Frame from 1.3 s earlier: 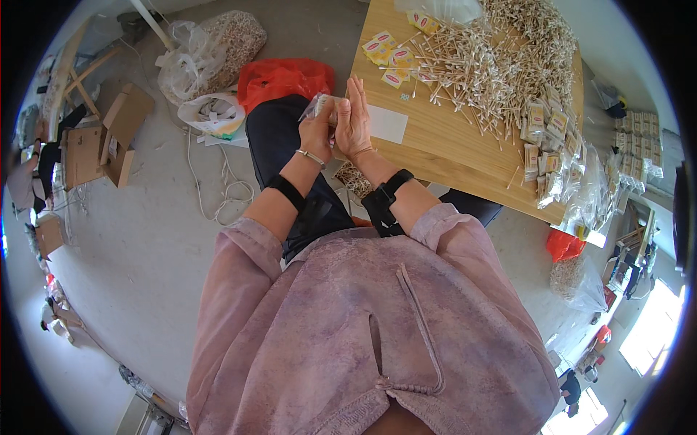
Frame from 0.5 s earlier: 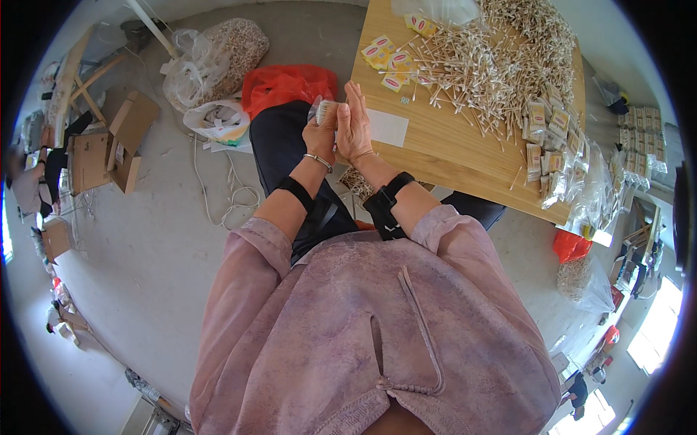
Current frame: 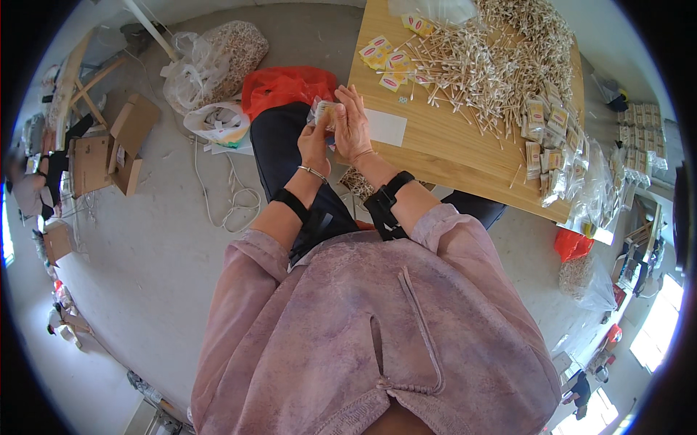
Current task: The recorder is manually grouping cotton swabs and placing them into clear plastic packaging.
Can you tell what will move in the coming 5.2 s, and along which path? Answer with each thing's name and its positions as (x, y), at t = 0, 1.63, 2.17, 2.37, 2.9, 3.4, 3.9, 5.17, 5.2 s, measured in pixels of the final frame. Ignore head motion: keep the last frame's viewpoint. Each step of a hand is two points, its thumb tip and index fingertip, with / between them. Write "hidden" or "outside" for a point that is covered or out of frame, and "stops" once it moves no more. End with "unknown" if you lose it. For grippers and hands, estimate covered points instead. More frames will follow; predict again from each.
clear plastic packet of cotton swabs: (323, 113) (329, 113) (319, 108) (315, 106) (310, 85) (388, 90) (394, 110) (391, 96) (392, 95)
left hand: (327, 115)/(328, 118) (343, 115)/(330, 113) (334, 111)/(324, 110) (328, 105)/(319, 108) (330, 78)/(323, 84) (384, 70)/(382, 85) (383, 88)/(390, 104) (387, 77)/(385, 87) (387, 77)/(385, 86)
right hand: (338, 106)/(338, 91) (342, 109)/(342, 92) (329, 107)/(334, 86) (325, 107)/(331, 84) (336, 91)/(343, 54) (432, 92)/(423, 81) (411, 119)/(402, 119) (426, 100)/(423, 109) (425, 99)/(424, 108)

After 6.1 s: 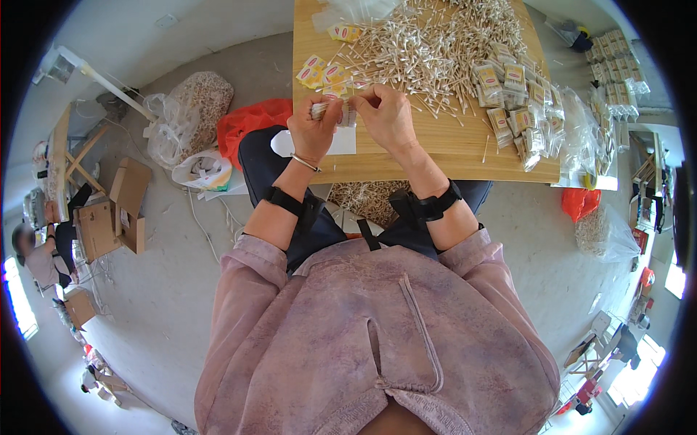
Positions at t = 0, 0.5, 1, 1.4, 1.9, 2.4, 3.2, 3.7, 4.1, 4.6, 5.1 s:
clear plastic packet of cotton swabs: (337, 112) (336, 108) (340, 95) (368, 123) (381, 126) (374, 124) (379, 124) (376, 122) (375, 123) (380, 122) (385, 124)
left hand: (339, 101)/(332, 103) (324, 92)/(328, 103) (321, 95)/(325, 95) (369, 127)/(368, 112) (377, 134)/(376, 123) (378, 128)/(375, 118) (374, 125)/(377, 122) (378, 124)/(382, 124) (376, 121)/(381, 121) (377, 121)/(375, 113) (373, 127)/(380, 122)
right hand: (354, 102)/(359, 104) (362, 95)/(365, 104) (355, 106)/(361, 105) (380, 112)/(381, 108) (385, 131)/(385, 123) (381, 124)/(384, 122) (386, 125)/(385, 127) (381, 127)/(384, 128) (383, 125)/(384, 125) (384, 119)/(385, 116) (395, 127)/(391, 120)

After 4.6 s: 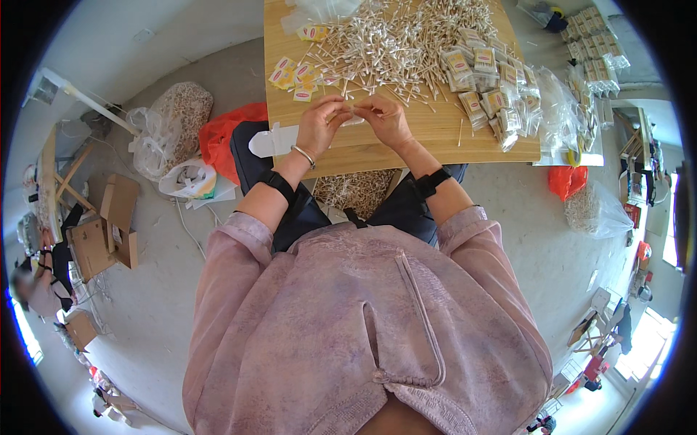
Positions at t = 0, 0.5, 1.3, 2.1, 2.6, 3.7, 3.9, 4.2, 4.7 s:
right hand: (356, 112)/(356, 109) (367, 119)/(362, 113) (368, 121)/(360, 112) (356, 118)/(356, 115) (359, 115)/(355, 117) (359, 115)/(354, 117) (361, 115)/(355, 119) (360, 117)/(356, 120) (357, 121)/(355, 119)

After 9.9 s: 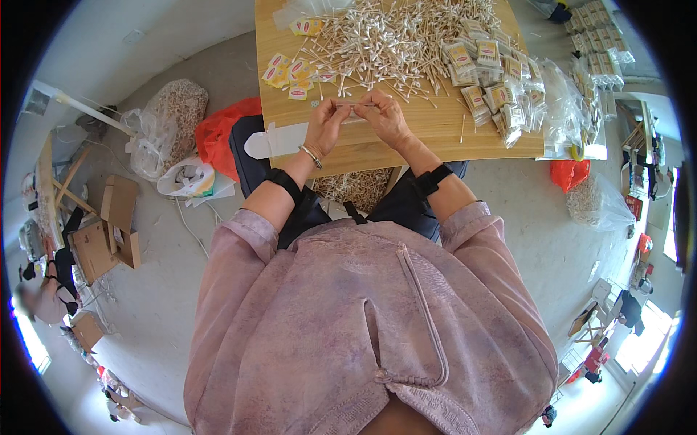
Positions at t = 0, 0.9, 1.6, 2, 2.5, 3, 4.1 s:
left hand: (350, 109)/(351, 110) (350, 109)/(350, 102) (339, 125)/(352, 111) (344, 110)/(348, 104) (346, 118)/(340, 119) (352, 109)/(345, 107) (354, 109)/(350, 105)
right hand: (355, 112)/(358, 110) (360, 107)/(358, 99) (367, 120)/(356, 109) (362, 112)/(356, 104) (358, 117)/(358, 113) (354, 108)/(352, 103) (357, 104)/(354, 106)

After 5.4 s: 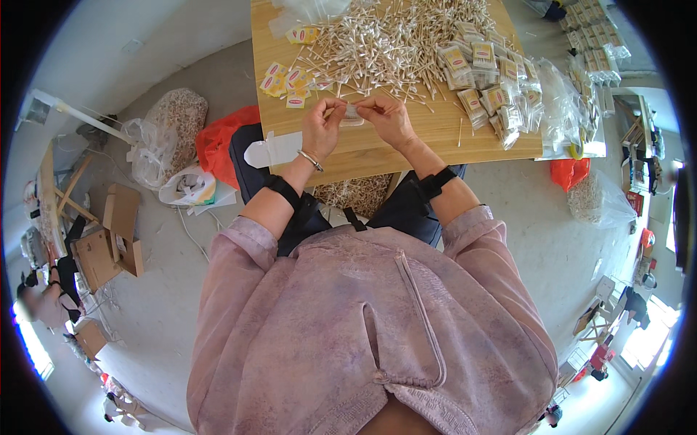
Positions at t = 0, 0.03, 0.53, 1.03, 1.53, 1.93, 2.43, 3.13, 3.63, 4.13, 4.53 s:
left hand: (344, 106)/(343, 105) (344, 106)/(342, 106) (353, 109)/(353, 101) (349, 109)/(352, 102) (334, 116)/(348, 105) (338, 119)/(349, 105) (331, 103)/(325, 79) (369, 140)/(368, 122) (371, 141)/(366, 121) (372, 143)/(367, 123) (361, 134)/(358, 100)
right hand: (358, 111)/(354, 105) (358, 111)/(354, 106) (359, 100)/(360, 102) (355, 109)/(351, 100) (362, 113)/(355, 104) (366, 111)/(357, 100) (362, 94)/(359, 99) (350, 100)/(337, 104) (352, 99)/(337, 102) (351, 99)/(335, 100) (353, 101)/(345, 106)

